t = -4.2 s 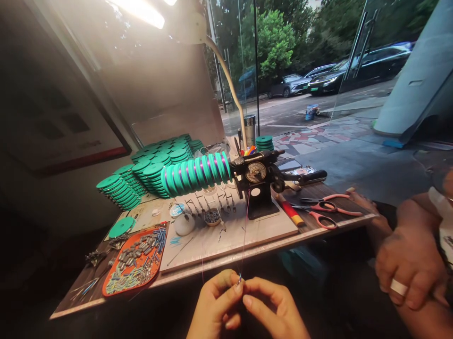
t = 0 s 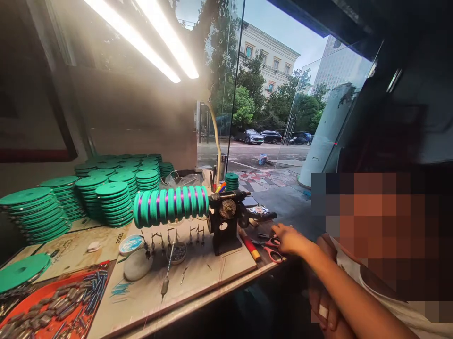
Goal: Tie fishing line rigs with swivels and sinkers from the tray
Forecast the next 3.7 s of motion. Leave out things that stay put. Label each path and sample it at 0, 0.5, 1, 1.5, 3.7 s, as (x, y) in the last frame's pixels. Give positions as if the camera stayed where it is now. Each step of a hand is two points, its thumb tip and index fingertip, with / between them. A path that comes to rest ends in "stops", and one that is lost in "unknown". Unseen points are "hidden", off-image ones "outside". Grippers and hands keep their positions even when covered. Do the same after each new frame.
pink-handled pliers: hidden (284, 229) outside outside (283, 245)

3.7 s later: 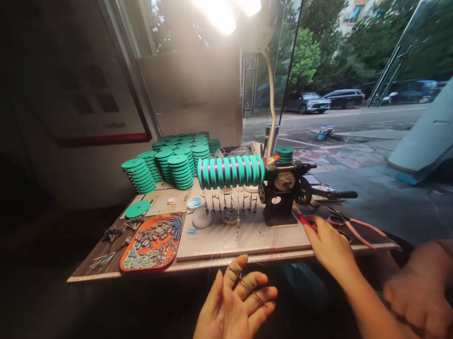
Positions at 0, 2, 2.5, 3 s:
fishing line rig with sinker and swivel: (237, 275) (243, 264) hidden hidden
red and yellow stick tool: (306, 221) hidden (260, 251) hidden
left hand: (224, 270)/(245, 260) (243, 262)/(245, 247) unknown
right hand: (307, 224)/(306, 221) (263, 304)/(258, 324) (270, 262)/(266, 257) (232, 274)/(229, 278)

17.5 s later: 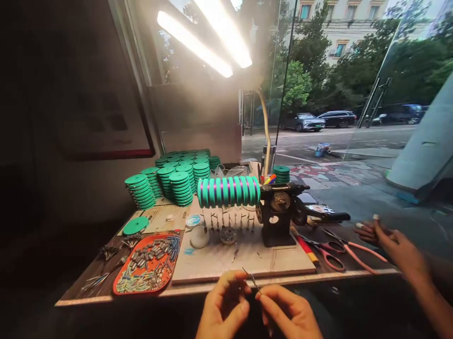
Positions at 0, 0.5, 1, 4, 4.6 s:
fishing line rig with sinker and swivel: (253, 282) (239, 300) (259, 269) (218, 320) (216, 324)
left hand: (247, 299)/(243, 275) (236, 292)/(233, 300) (219, 281)/(222, 287) outside outside

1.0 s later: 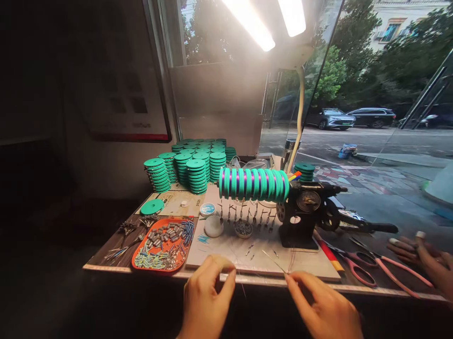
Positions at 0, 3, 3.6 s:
fishing line rig with sinker and swivel: (277, 266) (231, 309) (230, 313)
left hand: (234, 272)/(237, 278) (225, 334)/outside (228, 336)/outside
right hand: (287, 275)/(286, 281) outside (237, 332)/outside

